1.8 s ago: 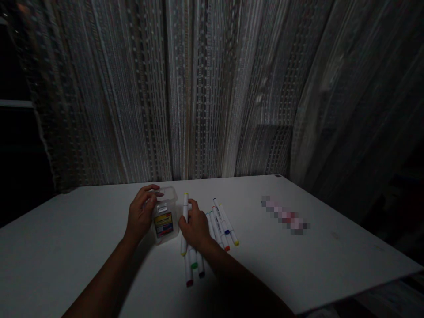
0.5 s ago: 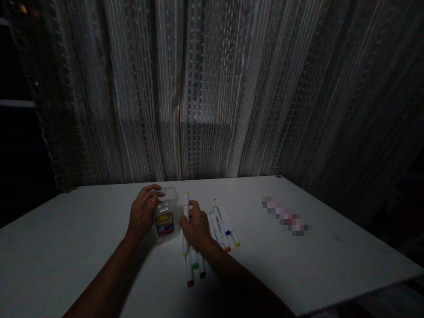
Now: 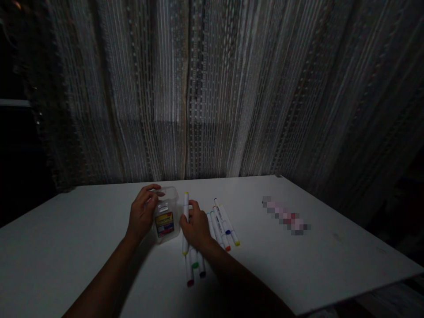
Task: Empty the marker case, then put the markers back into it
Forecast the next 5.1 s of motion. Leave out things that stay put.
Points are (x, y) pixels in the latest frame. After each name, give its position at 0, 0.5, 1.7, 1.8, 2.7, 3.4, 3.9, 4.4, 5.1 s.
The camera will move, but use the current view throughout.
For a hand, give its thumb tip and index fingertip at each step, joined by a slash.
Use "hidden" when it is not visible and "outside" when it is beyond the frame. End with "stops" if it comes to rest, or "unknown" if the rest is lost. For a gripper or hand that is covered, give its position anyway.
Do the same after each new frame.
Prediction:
white marker with yellow caps: (185, 224) (185, 225) (185, 225) (185, 225) (191, 214) (163, 198) (163, 206) (163, 214) (163, 214)
left hand: (156, 195)/(163, 197) (156, 195)/(163, 197) (156, 195)/(163, 197) (155, 195)/(164, 197) (155, 193)/(164, 196) (148, 192)/(160, 193) (149, 192)/(161, 202) (151, 193)/(162, 199) (154, 195)/(162, 203)
right hand: (183, 217)/(183, 204) (183, 216)/(183, 204) (183, 217)/(183, 205) (183, 217)/(183, 205) (189, 202)/(190, 197) (153, 184)/(158, 194) (154, 198)/(157, 203) (160, 192)/(157, 195) (182, 227)/(182, 224)

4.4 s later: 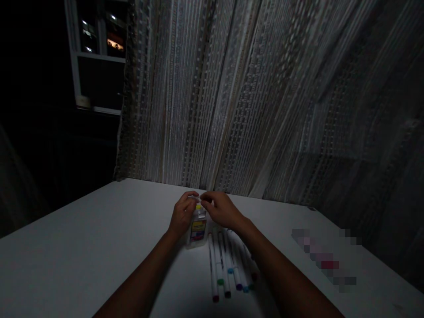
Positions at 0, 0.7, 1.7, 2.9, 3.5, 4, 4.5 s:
left hand: (195, 199)/(200, 207) (197, 202)/(200, 210) (201, 206)/(202, 207) stops
right hand: (203, 200)/(199, 202) (210, 239)/(209, 235) (209, 245)/(209, 239) stops

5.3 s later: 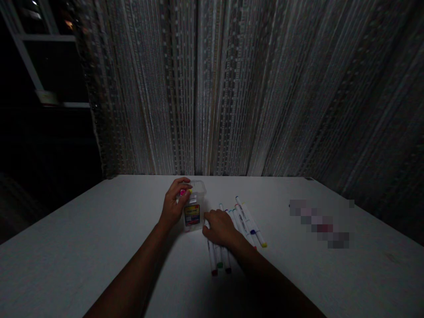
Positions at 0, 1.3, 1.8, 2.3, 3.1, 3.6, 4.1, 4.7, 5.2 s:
white marker with dark red caps: (211, 246) (210, 245) (210, 247) (213, 248) (197, 172) (195, 197) (194, 205) (194, 206) (195, 208)
right hand: (204, 226)/(205, 221) (196, 200)/(189, 191) (206, 221)/(206, 219) (205, 224)/(205, 215) (201, 161)/(203, 147) (193, 184)/(192, 186) (192, 190)/(191, 192) (192, 191)/(190, 194) (216, 186)/(211, 183)

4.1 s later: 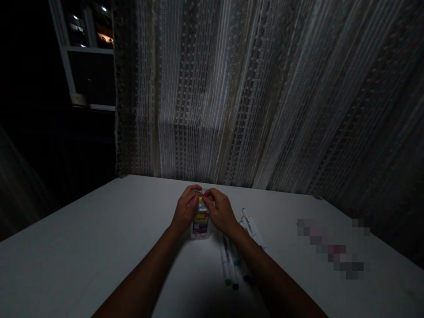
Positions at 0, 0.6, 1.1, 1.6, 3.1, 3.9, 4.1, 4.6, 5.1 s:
white marker with light green caps: (224, 256) (224, 256) (224, 256) (222, 257) (225, 248) stops
right hand: (204, 197)/(203, 199) (204, 199)/(201, 201) (227, 196)/(221, 193) (216, 231)/(218, 227) (219, 222)/(219, 213) (220, 220)/(219, 212) (218, 222)/(218, 212) (218, 221)/(217, 213) (216, 224)/(216, 217)

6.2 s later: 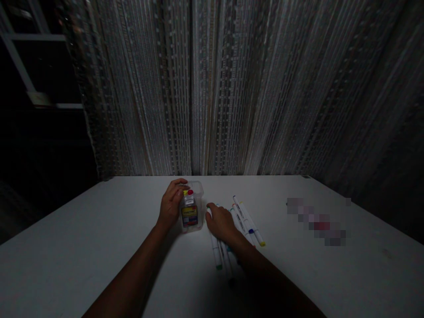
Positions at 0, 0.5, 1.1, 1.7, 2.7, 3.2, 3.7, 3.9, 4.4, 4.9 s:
white marker with light green caps: (214, 238) (214, 237) (212, 238) (213, 243) (211, 230) (212, 244) (211, 245) (212, 245) (220, 226) (205, 163)
right hand: (208, 212)/(207, 207) (208, 210)/(207, 203) (206, 212)/(206, 204) (206, 219)/(208, 217) (205, 258)/(204, 250) (206, 215)/(209, 214) (205, 219)/(207, 217) (207, 219)/(208, 217) (216, 196)/(211, 192) (213, 148)/(211, 138)

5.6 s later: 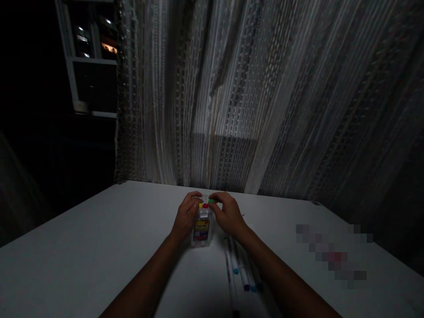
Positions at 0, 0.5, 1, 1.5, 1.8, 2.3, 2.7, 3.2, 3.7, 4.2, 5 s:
white marker with light green caps: (209, 213) (210, 216) (210, 220) (211, 224) stops
white marker with black caps: (231, 275) (231, 275) (231, 275) (231, 275) (231, 275) (231, 275) (231, 275) (231, 275) (235, 284) (238, 284) (233, 277)
right hand: (210, 203)/(207, 200) (211, 204)/(206, 203) (211, 205)/(204, 204) (225, 201)/(216, 196) (234, 216)/(228, 215) (223, 238)/(226, 235) (219, 240)/(224, 240) (223, 236)/(225, 238) (220, 241)/(224, 239) (221, 240)/(223, 237) (230, 208)/(231, 209)

